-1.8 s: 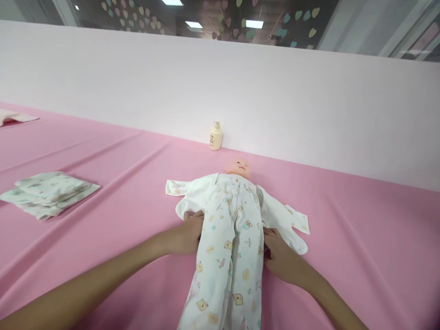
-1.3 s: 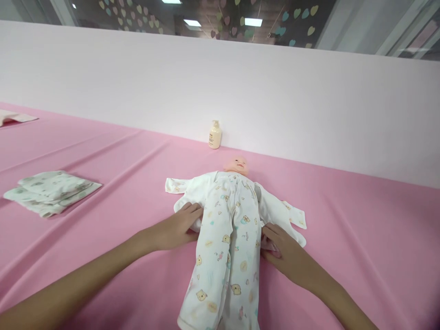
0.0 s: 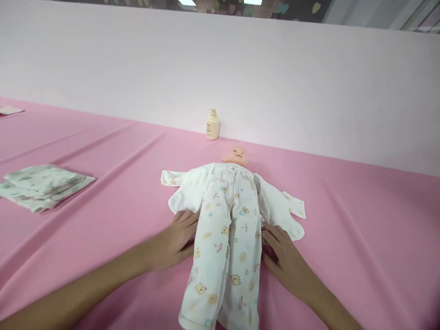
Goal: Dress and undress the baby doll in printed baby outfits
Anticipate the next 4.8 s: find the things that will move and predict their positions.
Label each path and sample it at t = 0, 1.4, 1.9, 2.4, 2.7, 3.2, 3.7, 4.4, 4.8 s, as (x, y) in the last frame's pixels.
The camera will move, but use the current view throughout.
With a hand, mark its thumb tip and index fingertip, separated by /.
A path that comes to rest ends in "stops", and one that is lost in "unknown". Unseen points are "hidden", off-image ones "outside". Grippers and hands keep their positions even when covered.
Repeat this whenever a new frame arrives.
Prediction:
white printed baby shirt: (231, 178) (261, 204) (266, 199) (235, 190) (231, 190) (233, 195) (236, 198) (234, 190) (228, 194)
left hand: (201, 239)/(204, 243) (272, 195)/(277, 190) (267, 180)/(272, 181) (237, 167)/(246, 175) (233, 160)/(235, 163) (237, 169)/(239, 167) (244, 176)/(243, 169) (244, 254)/(270, 234) (213, 255)/(234, 253)
right hand: (265, 247)/(253, 243) (290, 226)/(303, 238) (293, 210)/(297, 222) (232, 226)/(230, 227) (229, 227)/(227, 229) (286, 215)/(287, 202) (294, 209)/(286, 197) (296, 217)/(291, 195) (294, 211)/(291, 191)

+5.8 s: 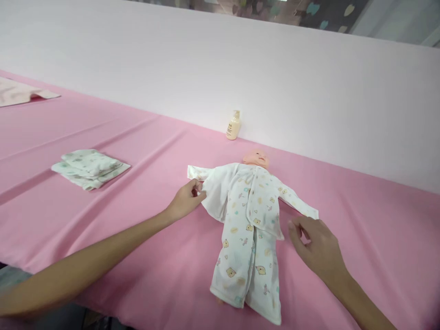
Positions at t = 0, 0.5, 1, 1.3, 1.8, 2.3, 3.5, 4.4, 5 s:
left hand: (205, 193)/(198, 193) (260, 220)/(269, 209) (238, 225)/(243, 213) (238, 225)/(244, 218) (252, 222)/(253, 210) (243, 202)/(234, 205) (279, 188)/(262, 189) (264, 161)/(258, 163) (255, 197)/(258, 189)
right hand: (291, 225)/(298, 238) (234, 177)/(244, 172) (252, 163)/(254, 166) (267, 171)/(272, 175) (263, 229)/(269, 228) (256, 227)/(257, 220) (256, 216)/(257, 222) (251, 220)/(251, 225) (273, 220)/(270, 228)

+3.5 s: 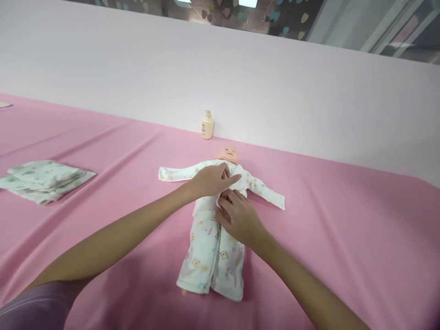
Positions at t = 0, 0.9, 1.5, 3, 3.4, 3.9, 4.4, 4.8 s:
left hand: (239, 177)/(226, 180) (231, 154)/(226, 157) (221, 188)/(224, 181) (224, 181)/(222, 183) (224, 182)/(221, 179) (225, 182)/(220, 179) (229, 184)/(220, 181) (226, 189)/(222, 182)
right hand: (220, 205)/(221, 211) (217, 209)/(218, 215) (231, 206)/(229, 213) (228, 184)/(229, 179) (228, 180)/(233, 179) (224, 188)/(227, 183) (223, 187)/(227, 187) (229, 188)/(225, 188)

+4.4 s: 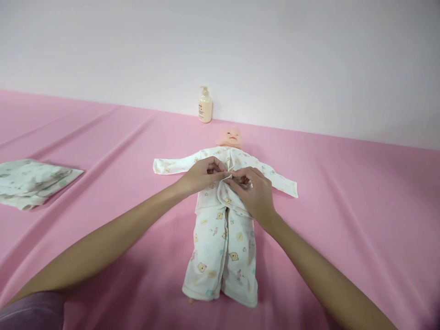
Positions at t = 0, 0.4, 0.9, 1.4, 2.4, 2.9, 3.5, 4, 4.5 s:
left hand: (234, 176)/(223, 172) (231, 181)/(226, 173) (231, 177)/(226, 173) (234, 181)/(222, 173) (233, 177)/(226, 179) stops

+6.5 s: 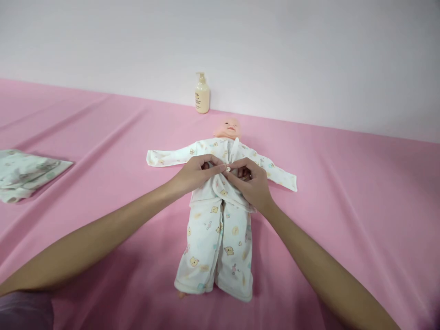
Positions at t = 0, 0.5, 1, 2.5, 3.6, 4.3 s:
left hand: (231, 166)/(225, 171) (226, 166)/(222, 170) (213, 206)/(209, 192) (178, 209)/(176, 208) (225, 158)/(220, 161) (230, 155)/(221, 161)
right hand: (225, 171)/(229, 169) (227, 168)/(224, 162) (231, 210)/(234, 199) (265, 218)/(266, 213) (225, 156)/(234, 160) (231, 155)/(236, 158)

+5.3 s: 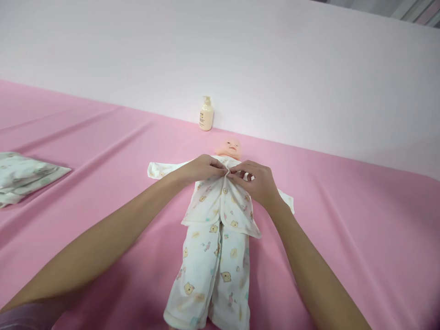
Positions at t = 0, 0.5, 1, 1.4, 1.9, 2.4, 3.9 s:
left hand: (230, 174)/(227, 176) (233, 174)/(225, 180) (229, 170)/(225, 178) (230, 170)/(225, 176) (231, 172)/(225, 177) (230, 172)/(226, 179) (224, 156)/(227, 158)
right hand: (229, 174)/(229, 173) (232, 175)/(228, 175) (229, 175)/(231, 175) (228, 173)/(229, 173) (230, 172)/(230, 169) (228, 174)/(231, 172) (230, 156)/(232, 158)

